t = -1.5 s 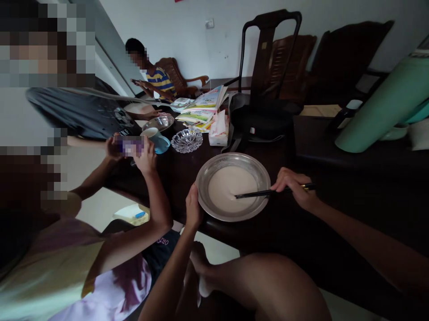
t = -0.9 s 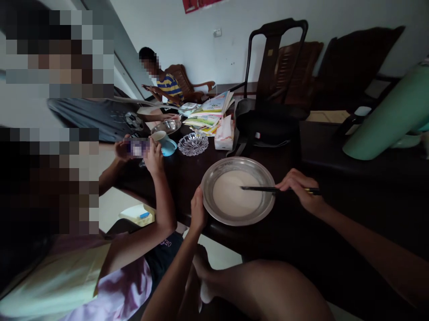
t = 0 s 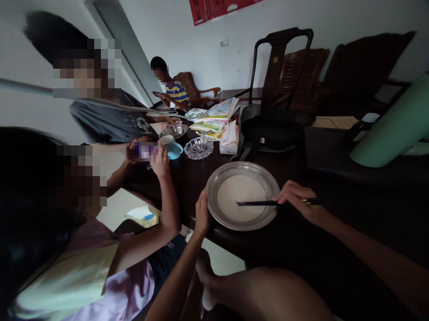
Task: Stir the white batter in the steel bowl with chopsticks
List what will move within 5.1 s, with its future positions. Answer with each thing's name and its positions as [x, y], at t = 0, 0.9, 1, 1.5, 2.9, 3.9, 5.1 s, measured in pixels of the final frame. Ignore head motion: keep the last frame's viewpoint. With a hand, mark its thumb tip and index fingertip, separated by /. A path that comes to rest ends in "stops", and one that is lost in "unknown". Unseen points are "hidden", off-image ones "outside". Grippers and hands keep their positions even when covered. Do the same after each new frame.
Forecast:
pair of black chopsticks: [279, 202] [275, 198] [287, 198] [273, 204] [280, 203] [285, 199] [274, 203]
right hand: [284, 194]/[279, 204] [281, 195]/[277, 202] [291, 187]/[286, 201] [279, 199]/[275, 206] [284, 192]/[279, 204] [289, 191]/[284, 205] [280, 196]/[277, 205]

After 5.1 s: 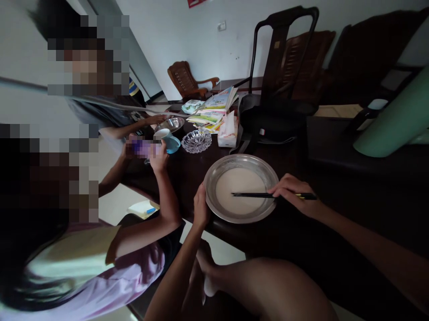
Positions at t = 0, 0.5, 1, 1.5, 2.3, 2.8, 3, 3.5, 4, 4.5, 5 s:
pair of black chopsticks: [273, 195] [280, 188] [281, 193] [274, 189] [284, 188] [277, 196] [285, 188] [278, 197] [280, 188] [286, 193] [273, 192]
right hand: [280, 188]/[276, 198] [284, 183]/[279, 192] [284, 183]/[280, 195] [279, 187]/[275, 193] [287, 181]/[281, 192] [281, 188]/[277, 198] [287, 181]/[282, 192] [281, 188]/[277, 199] [282, 183]/[278, 192] [289, 180]/[284, 195] [278, 189]/[274, 195]

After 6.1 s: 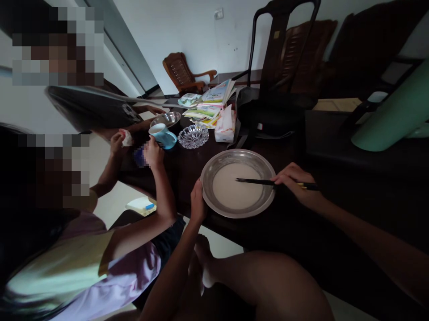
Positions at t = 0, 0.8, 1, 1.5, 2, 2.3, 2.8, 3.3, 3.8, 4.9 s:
pair of black chopsticks: [278, 183] [280, 189] [275, 183] [278, 190] [276, 184] [271, 184] [286, 187] [268, 189] [283, 183] [282, 185]
right hand: [279, 178]/[274, 187] [282, 179]/[277, 191] [278, 179]/[274, 187] [282, 179]/[278, 192] [279, 180]/[275, 188] [276, 183]/[272, 189] [289, 175]/[283, 191] [276, 185]/[272, 192] [285, 175]/[279, 188] [284, 175]/[279, 189]

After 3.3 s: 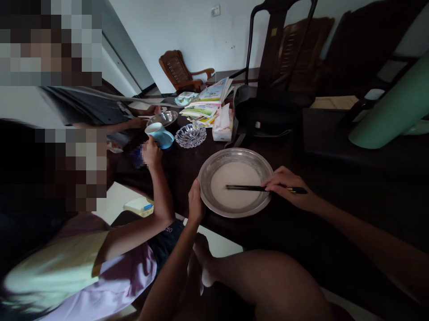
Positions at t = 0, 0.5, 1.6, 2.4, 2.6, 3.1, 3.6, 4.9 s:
pair of black chopsticks: [266, 188] [281, 182] [280, 184] [269, 189] [280, 183] [267, 189] [281, 183] [277, 181]
right hand: [274, 184]/[271, 191] [283, 174]/[278, 187] [282, 174]/[277, 188] [274, 184]/[270, 190] [281, 175]/[276, 187] [273, 186]/[269, 191] [282, 174]/[277, 187] [279, 176]/[275, 186]

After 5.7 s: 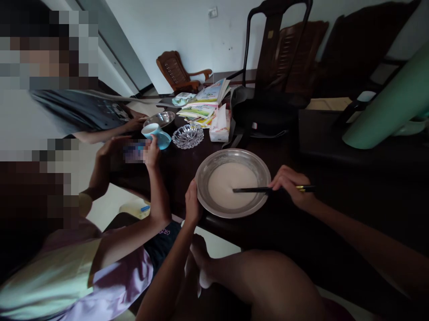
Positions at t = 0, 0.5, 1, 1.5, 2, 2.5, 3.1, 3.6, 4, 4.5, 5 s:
pair of black chopsticks: [274, 189] [265, 184] [282, 182] [262, 191] [275, 179] [267, 190] [277, 183] [263, 188] [266, 182] [274, 187] [266, 183]
right hand: [278, 176]/[272, 190] [270, 180]/[267, 188] [284, 169]/[277, 185] [268, 187]/[265, 194] [276, 172]/[272, 182] [272, 179]/[267, 190] [279, 172]/[274, 186] [269, 182]/[265, 190] [270, 178]/[267, 187] [276, 175]/[272, 188] [271, 179]/[268, 187]

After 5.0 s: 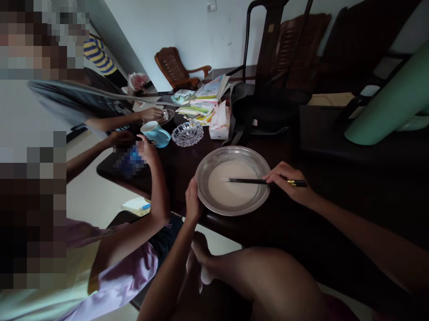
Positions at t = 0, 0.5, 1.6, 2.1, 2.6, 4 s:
pair of black chopsticks: [268, 182] [275, 184] [265, 189] [279, 179] [266, 189] [270, 189]
right hand: [273, 177]/[269, 186] [276, 174]/[272, 186] [271, 181]/[268, 189] [279, 171]/[275, 183] [272, 179]/[268, 189] [276, 178]/[272, 190]

